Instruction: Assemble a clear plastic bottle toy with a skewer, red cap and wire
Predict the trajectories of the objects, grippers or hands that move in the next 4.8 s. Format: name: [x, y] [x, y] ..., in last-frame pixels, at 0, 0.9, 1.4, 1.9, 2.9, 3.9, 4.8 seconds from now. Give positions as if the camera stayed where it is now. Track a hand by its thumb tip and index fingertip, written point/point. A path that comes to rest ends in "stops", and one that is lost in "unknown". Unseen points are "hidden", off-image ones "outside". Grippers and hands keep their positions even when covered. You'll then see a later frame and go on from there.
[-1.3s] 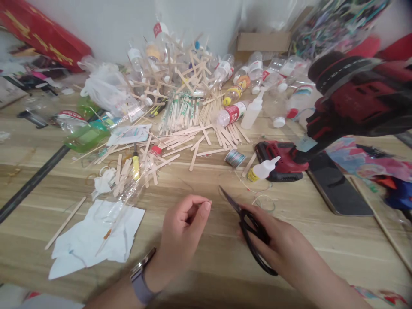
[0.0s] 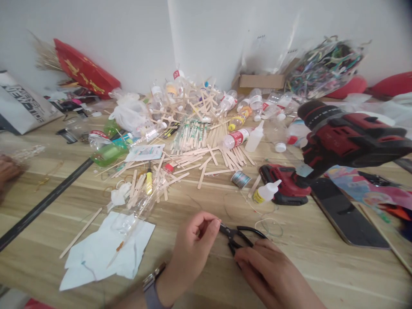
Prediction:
clear bottle with skewer and red cap: [142, 208] [142, 208] [140, 220] [194, 247] [183, 227] [202, 273] [199, 268]
left hand: [218, 219]/[220, 227] [160, 184]/[159, 186] [167, 189]/[157, 170] [222, 220]/[217, 205] [190, 190]/[197, 193] [233, 267]/[233, 232] [220, 244]/[229, 246]
right hand: [243, 260]/[238, 269] [242, 263]/[237, 272] [242, 263]/[237, 274] [251, 240]/[242, 209] [270, 219]/[266, 241] [243, 204]/[236, 215] [236, 201]/[242, 218]

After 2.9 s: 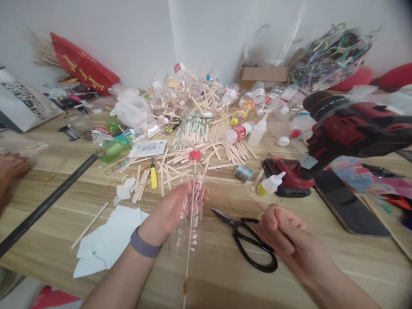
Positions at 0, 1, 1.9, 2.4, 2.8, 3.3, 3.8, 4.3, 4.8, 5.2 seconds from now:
clear bottle with skewer and red cap: [189, 219] [210, 262] [204, 259] [201, 255] [202, 265] [197, 263] [196, 267] [194, 265] [193, 254] [195, 249]
tan rubber band: [263, 216] hidden hidden hidden [230, 271] [232, 268] [234, 266] [216, 264] [217, 262] [219, 261]
left hand: [195, 183]/[202, 186] [239, 254]/[238, 222] [227, 233]/[235, 235] [216, 227]/[234, 231] [229, 236]/[236, 224] [215, 230]/[237, 231] [215, 212]/[233, 223] [216, 209]/[232, 201] [211, 202]/[228, 200] [212, 204]/[227, 200]
right hand: [275, 209]/[271, 230] [249, 195]/[241, 207] [241, 192]/[247, 209] [245, 199]/[237, 187] [236, 189]/[240, 201] [249, 198]/[237, 179] [232, 196]/[228, 188] [229, 190]/[223, 181] [234, 186]/[230, 180] [236, 184]/[231, 178]

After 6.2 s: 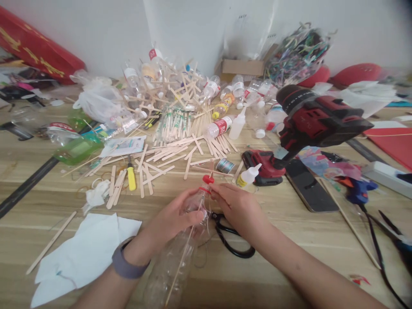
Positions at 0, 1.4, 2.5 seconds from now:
clear bottle with skewer and red cap: [180, 253] [178, 262] [189, 248]
left hand: [206, 210]/[203, 191] [210, 251]/[204, 208] [199, 247]/[190, 204]
right hand: [214, 192]/[205, 191] [214, 215]/[210, 218] [207, 217]/[199, 212]

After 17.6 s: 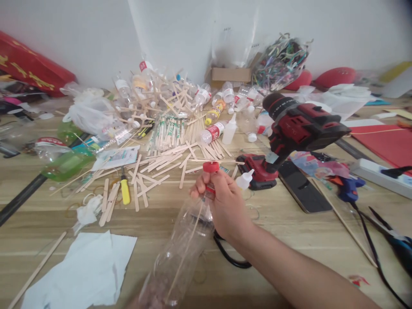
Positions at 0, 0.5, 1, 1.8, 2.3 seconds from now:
clear bottle with skewer and red cap: [183, 249] [181, 253] [170, 266] [155, 272] [150, 282]
right hand: [207, 171]/[208, 182] [206, 169]/[206, 179] [189, 187]/[188, 198] [190, 189]/[185, 193] [246, 249]/[223, 231]

